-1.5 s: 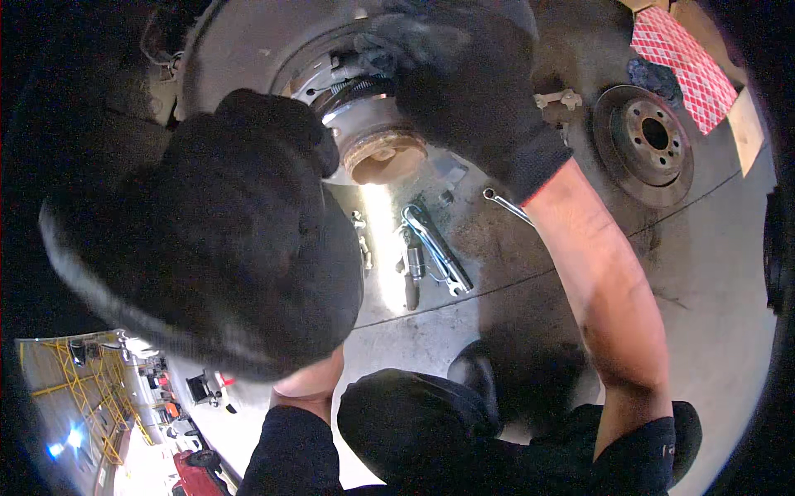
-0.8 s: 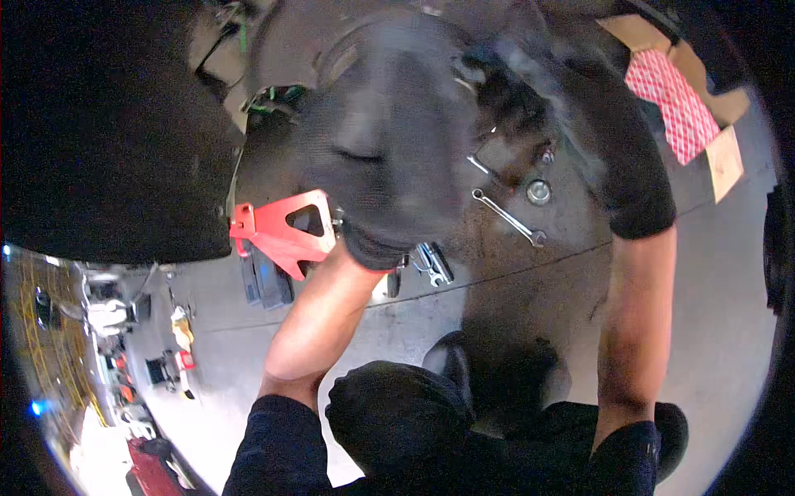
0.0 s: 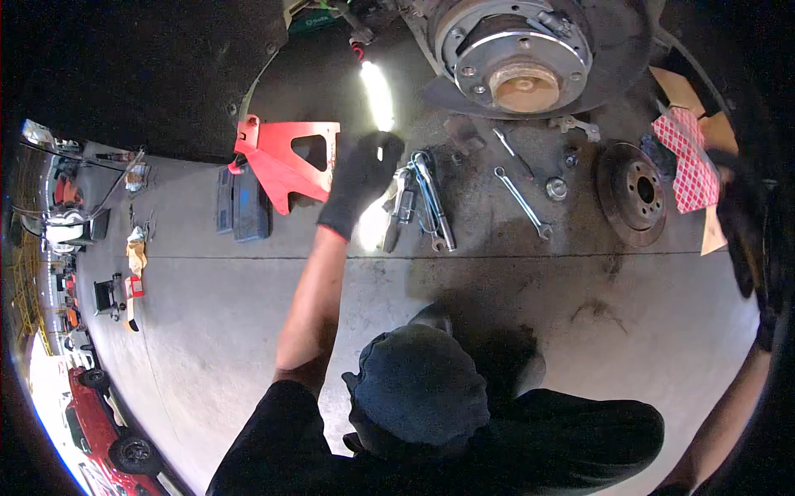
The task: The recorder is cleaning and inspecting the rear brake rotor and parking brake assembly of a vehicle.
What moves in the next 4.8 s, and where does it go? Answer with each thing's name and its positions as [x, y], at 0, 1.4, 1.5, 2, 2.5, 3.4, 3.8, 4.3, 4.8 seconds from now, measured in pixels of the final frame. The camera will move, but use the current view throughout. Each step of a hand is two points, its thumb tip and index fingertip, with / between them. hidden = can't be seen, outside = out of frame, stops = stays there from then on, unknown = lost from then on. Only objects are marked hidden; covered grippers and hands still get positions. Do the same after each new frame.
silver combination wrench: [523, 203] [511, 199] [511, 203] [515, 214] [649, 181] [677, 77] outside [594, 25] [567, 51]
flathead screwdriver with yellow and black handle: hidden [518, 214] [517, 218] [517, 211] [612, 175] [625, 97] [658, 149] [649, 142] [635, 143]
left hand: [399, 153]/[393, 153] [446, 243]/[430, 236] [445, 239]/[432, 236] [454, 249]/[452, 223] [521, 213]/[523, 136] [634, 79]/[653, 53] unknown
right hand: [694, 208]/[687, 180] [520, 224]/[527, 215] [516, 227]/[523, 219] [498, 219]/[491, 215] [562, 178]/[550, 154] [619, 81]/[578, 76] [655, 124]/[629, 106] [640, 124]/[613, 111] [624, 125]/[589, 123]

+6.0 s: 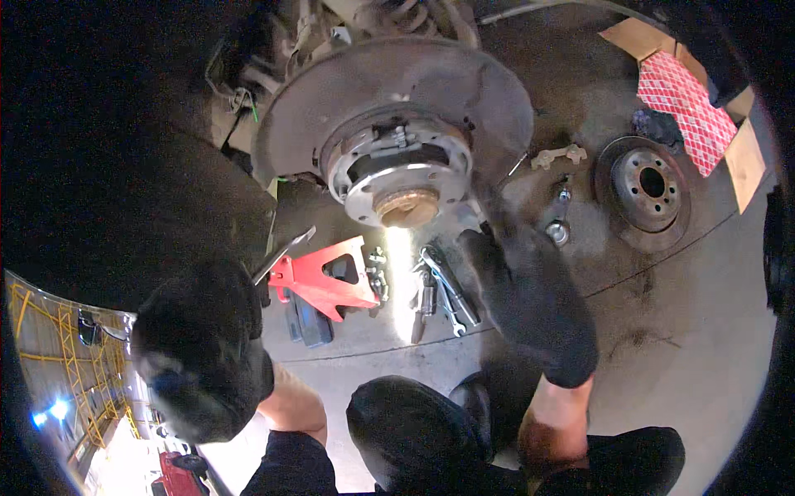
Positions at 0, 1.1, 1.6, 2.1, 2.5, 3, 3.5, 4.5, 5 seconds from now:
silver combination wrench: [267, 265] [436, 328] stops
flathead screwdriver with yellow and black handle: [484, 226] [427, 185] [411, 193] [421, 186] [428, 184] [413, 185] stops
left hand: [342, 298]/[350, 276] [357, 169]/[350, 142] [386, 143]/[389, 112] [389, 143]/[392, 114] [392, 144]/[394, 116] [392, 144]/[393, 117] [389, 142]/[395, 116] [378, 144]/[376, 117] [348, 162]/[339, 147]
right hand: [472, 236]/[472, 188] [456, 220]/[448, 191] [438, 230]/[436, 210] [440, 221]/[442, 194] [445, 218]/[451, 205] [434, 215]/[444, 199] [430, 225]/[440, 199] [427, 223]/[432, 216] [437, 211]/[443, 188]

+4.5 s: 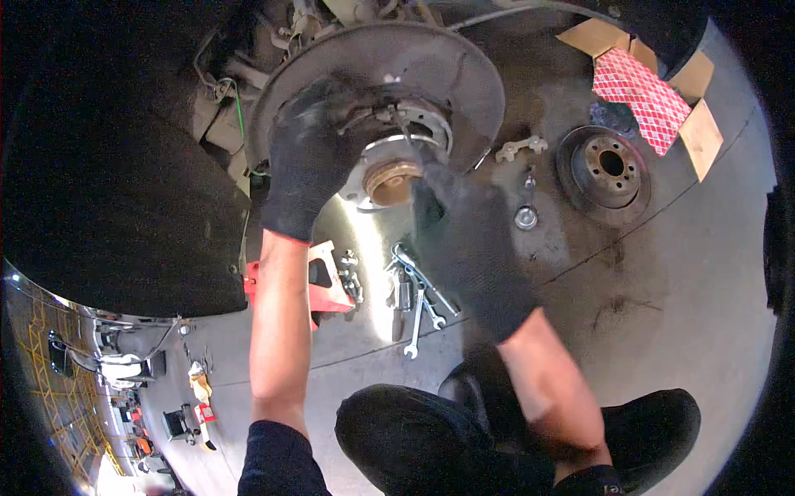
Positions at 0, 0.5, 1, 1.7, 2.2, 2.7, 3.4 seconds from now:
flathead screwdriver with yellow and black handle: [414, 148] [415, 141] [421, 146] [419, 143] [519, 221] [530, 247] [530, 247]
left hand: [367, 122]/[367, 97] [334, 144]/[325, 131] [333, 144]/[325, 132] [332, 142]/[323, 137] [335, 146]/[324, 134] [348, 174]/[340, 160] [276, 223]/[267, 201]
right hand: [421, 185]/[423, 182] [431, 170]/[434, 153] [434, 187]/[441, 173] [442, 183]/[437, 161] [506, 235]/[512, 226] [634, 164]/[629, 158] [692, 152]/[702, 153]

